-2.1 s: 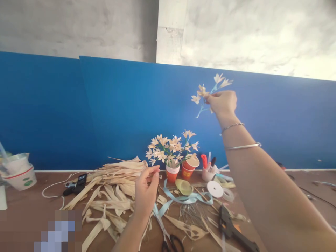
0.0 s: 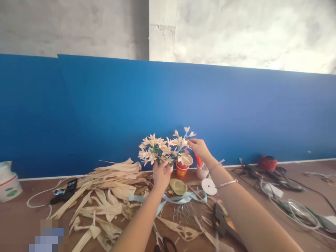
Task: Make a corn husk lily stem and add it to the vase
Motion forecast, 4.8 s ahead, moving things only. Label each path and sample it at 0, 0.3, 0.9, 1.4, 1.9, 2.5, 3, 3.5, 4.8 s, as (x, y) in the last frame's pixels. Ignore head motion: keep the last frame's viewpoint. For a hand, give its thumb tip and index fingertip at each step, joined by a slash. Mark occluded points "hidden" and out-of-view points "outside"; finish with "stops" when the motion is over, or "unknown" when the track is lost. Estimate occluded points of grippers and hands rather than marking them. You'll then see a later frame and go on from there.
corn husk lily sprig with green stem: (149, 157) (149, 157) (149, 157) (149, 158) (147, 161) (149, 163) (154, 162) (154, 158) (166, 168)
left hand: (168, 167)/(168, 160) (164, 171)/(166, 163) (163, 171)/(165, 162) (163, 171)/(166, 162) (164, 173)/(166, 164) (164, 175)/(167, 167) (161, 171)/(160, 167) (159, 170)/(154, 159) (161, 184)/(169, 182)
right hand: (187, 142)/(185, 143) (191, 154)/(190, 153) (172, 157)/(171, 160) (175, 152)/(173, 159) (173, 155)/(172, 158) (171, 164)/(170, 169) (167, 162)/(166, 154) (161, 158)/(162, 160) (168, 177)/(167, 172)

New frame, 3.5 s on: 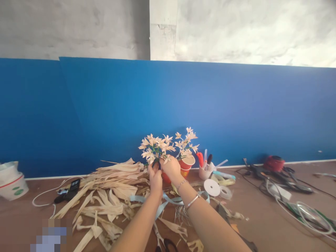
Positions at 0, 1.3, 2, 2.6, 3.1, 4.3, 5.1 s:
corn husk lily sprig with green stem: (155, 158) (166, 168) (167, 155) (170, 156) stops
black-handled scissors: (159, 238) (159, 238) (159, 238) (159, 238) (159, 238) (167, 235) (185, 207)
left hand: (161, 170)/(155, 159) (162, 184)/(171, 182) (164, 171)/(160, 163) (166, 170)/(163, 163) (158, 182)/(159, 172) (140, 215)/(146, 196) (165, 218)/(174, 220)
right hand: (162, 158)/(164, 160) (169, 178)/(168, 172) (174, 156)/(173, 159) (172, 162)/(173, 163) (181, 193)/(177, 194) (176, 235)/(165, 224) (186, 202)/(181, 196)

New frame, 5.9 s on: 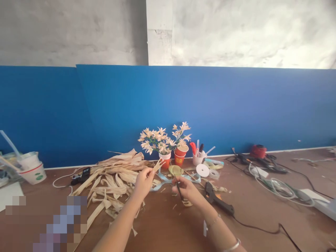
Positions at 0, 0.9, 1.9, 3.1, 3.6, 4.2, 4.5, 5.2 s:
black-handled scissors: (178, 186) (165, 203) (170, 194) (167, 195) (168, 197) (167, 195) (171, 196) (168, 193)
strip of dried corn husk: (157, 167) (149, 193) (155, 192) (155, 190) (159, 187) (158, 187) (152, 189) (157, 193)
left hand: (155, 172)/(158, 175) (154, 194)/(150, 199) (161, 191)/(158, 197) (162, 190)/(159, 196) (164, 189)/(165, 198) (164, 190)/(161, 197) (154, 184)/(153, 191) (159, 186)/(158, 192)
right hand: (172, 190)/(173, 184) (162, 209)/(164, 211) (161, 193)/(165, 198) (162, 194)/(165, 198) (159, 200)/(164, 201) (160, 200)/(165, 203) (163, 199)/(168, 204) (161, 194)/(164, 199)

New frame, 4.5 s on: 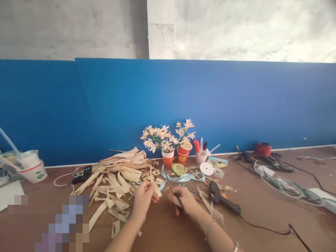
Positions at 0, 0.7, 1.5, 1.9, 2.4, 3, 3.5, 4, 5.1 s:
black-handled scissors: (174, 195) (172, 192) (165, 201) (165, 200) (166, 202) (167, 203) (168, 204) (169, 207) (169, 210)
left hand: (158, 182)/(156, 189) (163, 185)/(161, 191) (155, 181)/(154, 188) (155, 180)/(153, 187) (154, 179)/(154, 184) (153, 178)/(154, 175) (153, 179)/(156, 176) (153, 178)/(155, 177) (151, 176)/(153, 176)
right hand: (167, 197)/(171, 202) (165, 193)/(168, 198) (156, 208)/(162, 209) (157, 205)/(163, 208) (157, 207)/(164, 209) (158, 208)/(167, 210) (160, 212)/(168, 212) (161, 216)/(167, 216) (163, 220)/(167, 218)

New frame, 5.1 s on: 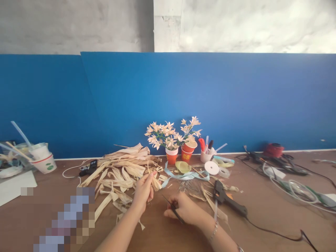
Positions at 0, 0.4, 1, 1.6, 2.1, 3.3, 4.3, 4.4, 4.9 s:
black-handled scissors: (172, 206) (172, 207) (172, 204) (172, 204) (172, 205) (174, 200) stops
left hand: (154, 173)/(156, 173) (154, 173)/(157, 174) (152, 172)/(155, 172) (151, 174)/(154, 172) (152, 175)/(154, 173) (157, 176)/(160, 179) (160, 179)/(162, 182) (160, 179)/(162, 182) (158, 178)/(156, 183)
right hand: (166, 215)/(170, 215) (166, 215)/(170, 214) (165, 213)/(170, 213) (164, 210)/(170, 212) (163, 209)/(169, 211) (170, 210)/(176, 214) (170, 211)/(176, 214) (171, 211)/(176, 214) (171, 209)/(176, 210)

